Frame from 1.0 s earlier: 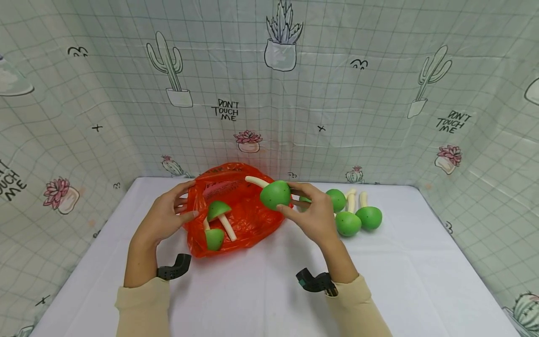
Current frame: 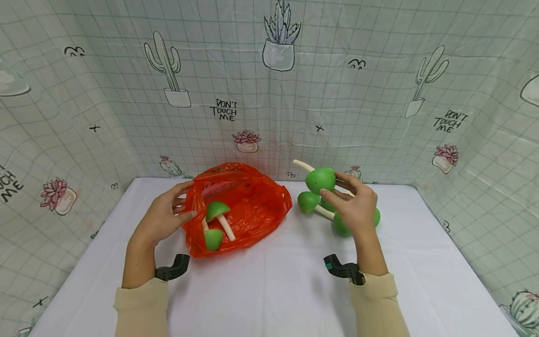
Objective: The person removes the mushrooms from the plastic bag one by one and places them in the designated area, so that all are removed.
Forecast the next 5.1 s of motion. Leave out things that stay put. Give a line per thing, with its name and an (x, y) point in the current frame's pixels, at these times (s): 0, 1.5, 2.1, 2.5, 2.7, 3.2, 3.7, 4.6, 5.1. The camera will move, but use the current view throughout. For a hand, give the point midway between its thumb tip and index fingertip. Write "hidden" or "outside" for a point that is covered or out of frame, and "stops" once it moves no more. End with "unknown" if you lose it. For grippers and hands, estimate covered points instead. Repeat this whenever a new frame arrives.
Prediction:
green-capped toy mushroom: (318, 179) (327, 204) (325, 208) (324, 210) (323, 212) (318, 219) stops
right hand: (329, 182) (336, 208) (331, 213) (329, 216) (329, 217) (329, 218) (326, 216) (269, 209) (243, 217)

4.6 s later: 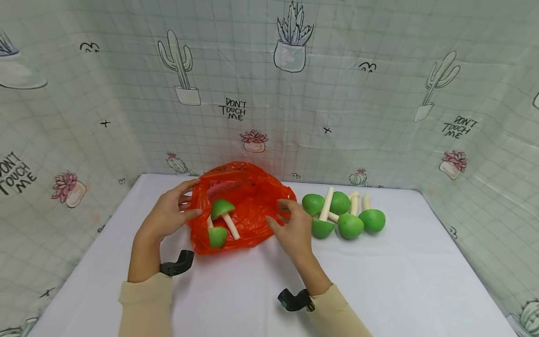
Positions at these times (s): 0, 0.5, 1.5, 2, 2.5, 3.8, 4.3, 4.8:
green-capped toy mushroom: (225, 213) (225, 213) (225, 213) (225, 213) (226, 213) (232, 197) (242, 186) (259, 179)
right hand: (275, 209) (249, 216) (236, 225) (236, 228) (237, 228) (251, 202) (263, 194) (282, 189)

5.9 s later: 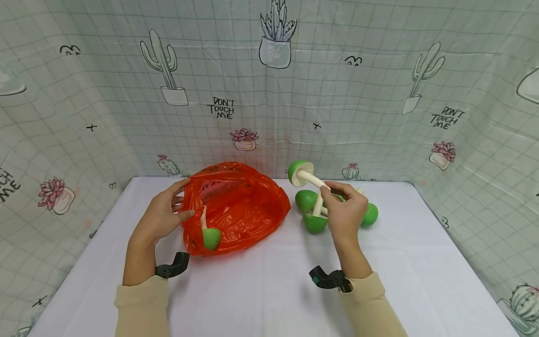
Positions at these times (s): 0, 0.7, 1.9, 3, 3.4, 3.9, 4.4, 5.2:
green-capped toy mushroom: (304, 174) (353, 173) (378, 191) (377, 202) stops
right hand: (325, 183) (374, 183) (392, 201) (386, 214) (390, 207) (386, 196) (358, 188) (275, 195)

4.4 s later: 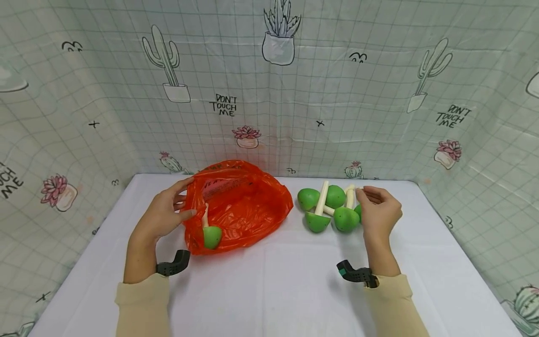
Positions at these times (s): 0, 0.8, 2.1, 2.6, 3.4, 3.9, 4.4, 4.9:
right hand: (361, 187) (278, 194) (216, 228) (214, 233) (213, 233) (219, 227) (212, 232) (209, 235)

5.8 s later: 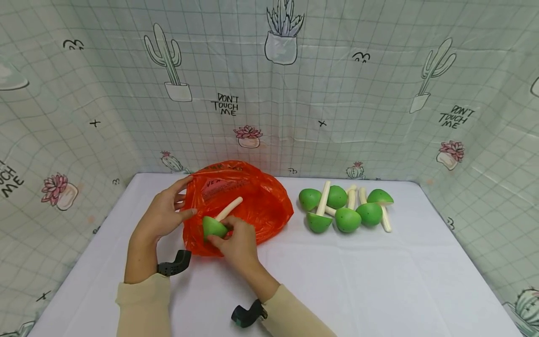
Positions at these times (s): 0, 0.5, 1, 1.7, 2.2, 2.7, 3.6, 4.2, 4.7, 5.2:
green-capped toy mushroom: (217, 223) (225, 221) (237, 213) (263, 207) (287, 207) (312, 211) (327, 222) (334, 230) (335, 235) hidden
right hand: (216, 229) (225, 227) (238, 221) (266, 217) (289, 217) (313, 221) (331, 232) (339, 239) (341, 243) unknown

